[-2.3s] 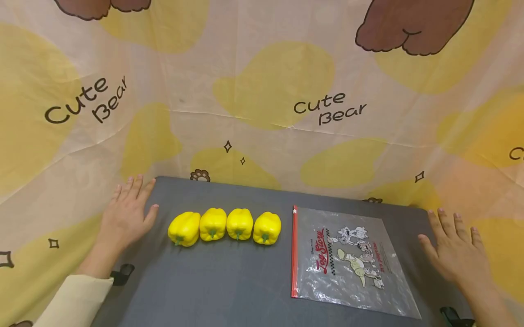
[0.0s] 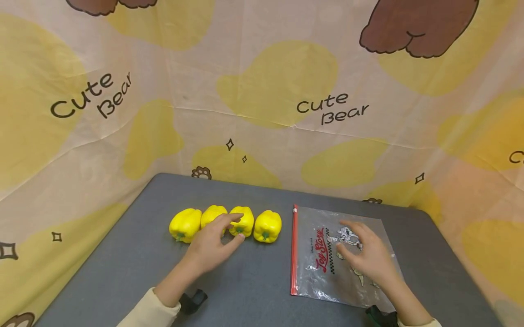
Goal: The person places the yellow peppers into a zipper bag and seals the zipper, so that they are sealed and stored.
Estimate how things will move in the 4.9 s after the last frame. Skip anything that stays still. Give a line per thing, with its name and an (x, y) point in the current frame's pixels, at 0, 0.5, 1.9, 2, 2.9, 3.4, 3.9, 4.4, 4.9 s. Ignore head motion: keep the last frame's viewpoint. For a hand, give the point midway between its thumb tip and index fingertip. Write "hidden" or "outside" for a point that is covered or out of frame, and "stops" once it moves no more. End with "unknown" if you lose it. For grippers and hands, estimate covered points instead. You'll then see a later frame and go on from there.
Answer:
left hand: (241, 226) (268, 245) (291, 255) (291, 256) (294, 262) (296, 260) (299, 256) stops
right hand: (336, 234) (317, 242) (301, 255) (301, 255) (301, 256) (303, 252) stops

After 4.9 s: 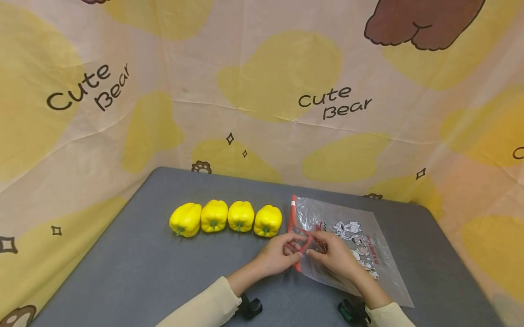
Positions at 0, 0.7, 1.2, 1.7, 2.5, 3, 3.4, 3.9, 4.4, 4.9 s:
left hand: (300, 250) (268, 245) (236, 229) (200, 214) (179, 216) (179, 217) (179, 217) (171, 217) (175, 217) (186, 214)
right hand: (304, 244) (309, 240) (311, 239) stops

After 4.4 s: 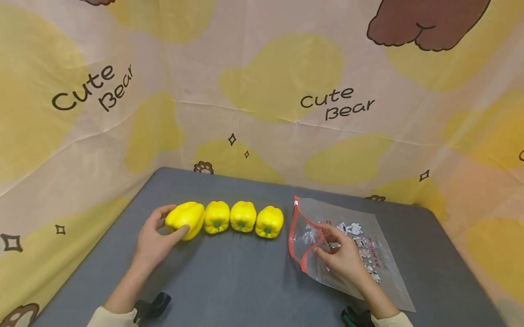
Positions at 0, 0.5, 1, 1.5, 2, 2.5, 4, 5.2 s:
yellow bell pepper: (186, 221) (196, 217) (221, 219) (246, 225) (270, 228) (285, 236) (298, 245) (305, 244)
left hand: (177, 216) (187, 213) (213, 216) (234, 221) (259, 226) (275, 232) (293, 239) (297, 242)

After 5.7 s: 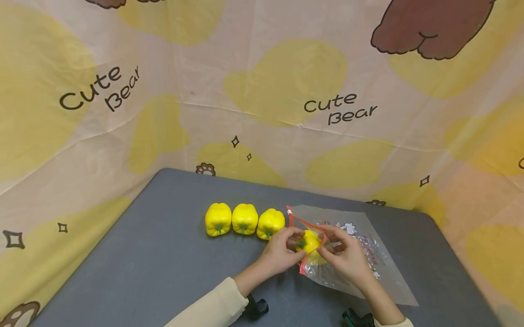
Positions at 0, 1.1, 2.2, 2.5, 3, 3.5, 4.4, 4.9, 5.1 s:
left hand: (303, 245) (299, 241) (243, 215) (228, 213) (219, 216) (218, 218) (209, 218) stops

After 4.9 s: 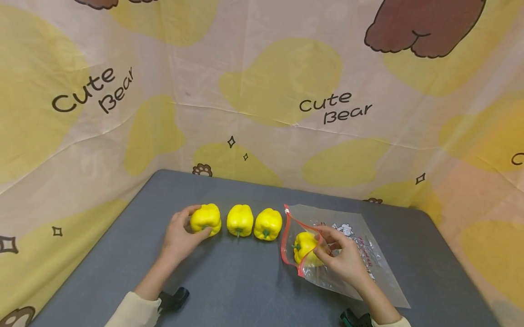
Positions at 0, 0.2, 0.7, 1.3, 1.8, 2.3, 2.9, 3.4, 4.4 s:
yellow bell pepper: (206, 220) (206, 221) (220, 226) (244, 233) (264, 243) (279, 249) (282, 249) (285, 246) (295, 242)
left hand: (201, 219) (202, 219) (215, 225) (236, 232) (256, 240) (269, 242) (270, 243) (275, 246) (286, 242)

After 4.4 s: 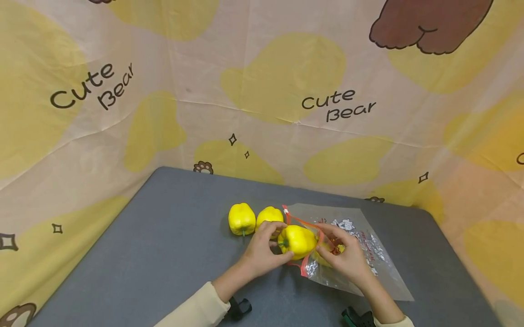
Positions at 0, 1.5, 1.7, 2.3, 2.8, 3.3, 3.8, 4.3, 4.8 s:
yellow bell pepper: (297, 242) (313, 246) stops
left hand: (287, 241) (301, 241) (300, 241) (289, 235) (266, 224) (248, 220) (242, 223) stops

